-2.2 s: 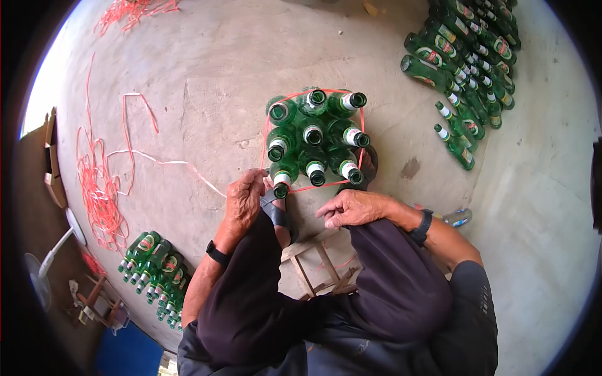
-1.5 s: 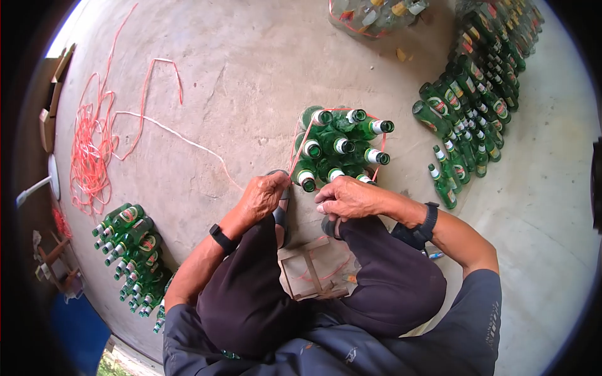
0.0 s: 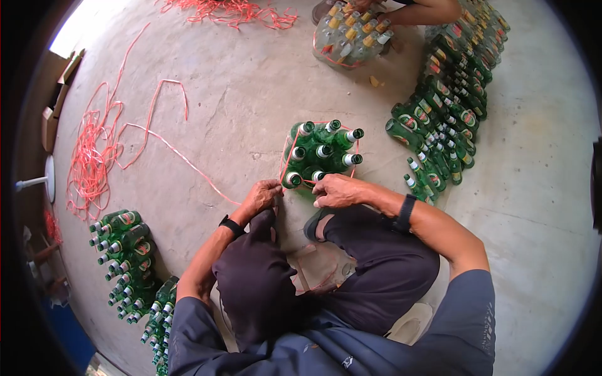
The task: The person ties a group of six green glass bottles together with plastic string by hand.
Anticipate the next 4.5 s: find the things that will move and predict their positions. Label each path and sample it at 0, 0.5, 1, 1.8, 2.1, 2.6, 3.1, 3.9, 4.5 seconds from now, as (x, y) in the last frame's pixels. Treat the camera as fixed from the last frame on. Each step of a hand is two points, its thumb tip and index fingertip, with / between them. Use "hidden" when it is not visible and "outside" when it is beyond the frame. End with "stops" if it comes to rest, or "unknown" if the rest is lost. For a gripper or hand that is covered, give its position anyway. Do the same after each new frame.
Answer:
red plastic string: (230, 200) (230, 199) (229, 196) (222, 198) (224, 189) (230, 177) stops
left hand: (280, 188)/(281, 194) (280, 190)/(279, 197) (279, 192)/(280, 197) (277, 194)/(280, 192) (283, 180)/(281, 187) (287, 174)/(284, 177) (285, 169)/(285, 170) (287, 172)/(287, 173) (292, 175)/(290, 177)
right hand: (320, 203)/(325, 197) (383, 193)/(369, 176) (276, 205)/(279, 202) (270, 185)/(265, 187) (279, 199)/(282, 196) (274, 208)/(281, 195) (279, 195)/(279, 178) (286, 173)/(292, 171) (306, 179)/(311, 183)

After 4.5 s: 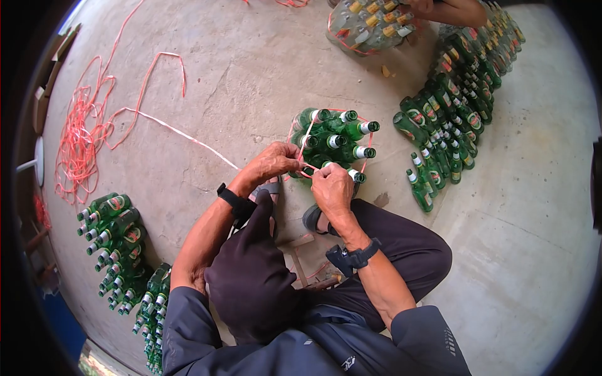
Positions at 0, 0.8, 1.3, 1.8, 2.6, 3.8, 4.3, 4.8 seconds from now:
red plastic string: (233, 166) (236, 171) (239, 174) (236, 174) (237, 183) (243, 173) (252, 167) (248, 167)
left hand: (303, 166)/(299, 168) (293, 171)/(289, 174) (292, 174)/(289, 179) (289, 178)/(283, 181) (294, 196)/(291, 198) (304, 177)/(316, 174) (311, 177)/(315, 172) (304, 177)/(318, 167)
right hand: (318, 172)/(322, 176) (305, 176)/(308, 172) (299, 174)/(306, 163) (301, 174)/(307, 165) (302, 174)/(310, 175) (316, 183)/(314, 187) (344, 165)/(344, 168) (338, 158)/(342, 161)

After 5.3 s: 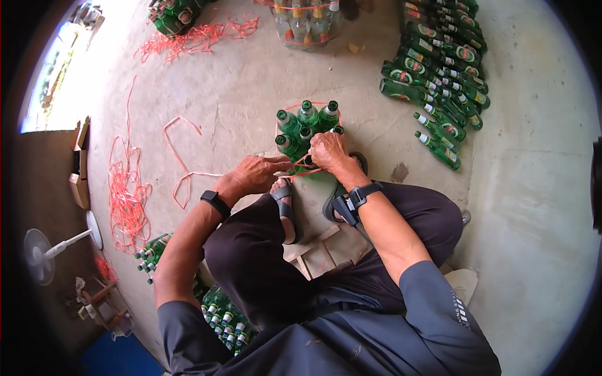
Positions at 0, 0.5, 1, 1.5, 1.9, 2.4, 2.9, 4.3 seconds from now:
red plastic string: (216, 175) (247, 177) (254, 176) (257, 176) (259, 176) (258, 176) (259, 175) (269, 175)
left hand: (274, 177)/(290, 166) (261, 220)/(271, 217) (304, 174)/(309, 172) (314, 167)/(309, 150) (316, 163)/(312, 150) (303, 167)/(304, 164) (298, 161)/(303, 160) (290, 166)/(296, 164)
right hand: (315, 150)/(318, 149) (314, 148)/(318, 149) (313, 148)/(318, 149) (315, 147)/(321, 148) (314, 147)/(320, 149) (313, 145)/(319, 147) (316, 146)/(321, 149) (336, 158)/(345, 150)

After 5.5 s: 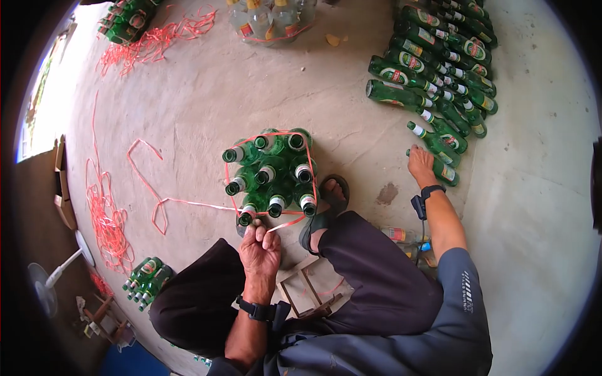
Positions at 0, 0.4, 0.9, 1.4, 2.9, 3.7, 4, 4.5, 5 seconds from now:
bundle of green glass bottles: (271, 176) (271, 176) (271, 176) (271, 176) (271, 176) (271, 176) (271, 176) (258, 172) (253, 175)
red plastic string: (221, 208) (217, 217) (219, 224) (219, 225) (214, 233) (216, 230) (217, 230) (218, 230) (212, 237)
green glass bottle: (440, 170) (445, 186) (452, 188) (449, 206) (259, 234) (229, 236) (228, 232) (225, 236) hidden
right hand: (415, 156)/(415, 152) (423, 176)/(425, 173) (433, 177)/(436, 173) (452, 201)/(451, 199) (301, 249)/(314, 226) (244, 238)/(254, 226) (238, 229)/(247, 220) (243, 240)/(249, 232) (239, 241)/(244, 232)

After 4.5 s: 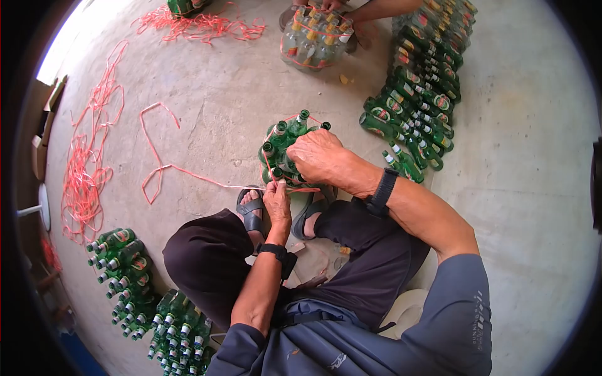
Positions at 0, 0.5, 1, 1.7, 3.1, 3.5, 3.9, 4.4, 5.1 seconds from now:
red plastic string: (240, 187) (240, 186) (239, 186) (228, 192) (231, 187) stops
left hand: (279, 178)/(282, 185) (277, 172)/(283, 185) (275, 170)/(281, 184) stops
right hand: (305, 163)/(308, 161) (297, 167)/(300, 164) (299, 164)/(298, 158) (308, 161)/(310, 154) (296, 156)/(296, 155) (291, 153)/(292, 152) (294, 163)/(295, 164) (300, 167)/(300, 163) (318, 174)/(317, 174)

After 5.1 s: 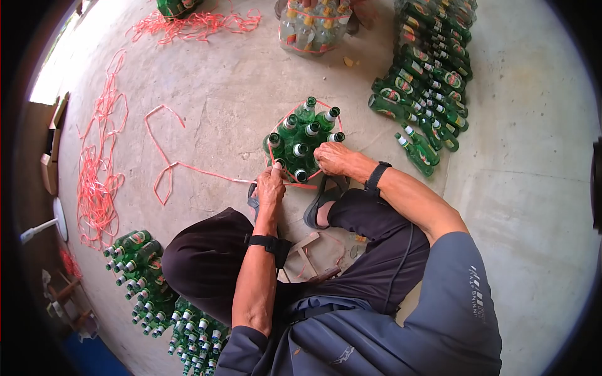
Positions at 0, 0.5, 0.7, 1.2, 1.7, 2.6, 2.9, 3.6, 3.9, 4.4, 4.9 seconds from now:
red plastic string: (240, 180) (238, 179) (237, 180) (237, 179) (239, 179) (233, 183) (229, 182) (223, 175) (222, 172) (227, 169) (227, 170)
left hand: (276, 163)/(283, 175) (275, 162)/(281, 176) (275, 164)/(280, 178) (275, 165)/(281, 179) (273, 167)/(278, 182) (269, 170)/(274, 178) (259, 171)/(260, 175) (252, 151)/(254, 156) (241, 144)/(247, 154) (245, 137)/(245, 146) (269, 150)/(266, 157)
right hand: (325, 162)/(324, 162) (327, 160)/(325, 157) (328, 159)/(329, 153) (316, 139)/(322, 130) (340, 127)/(341, 133) (272, 175)/(272, 165) (276, 174)/(273, 163) (272, 174)/(277, 166) (270, 174)/(278, 168) (267, 172)/(275, 166) (270, 174)/(280, 168)

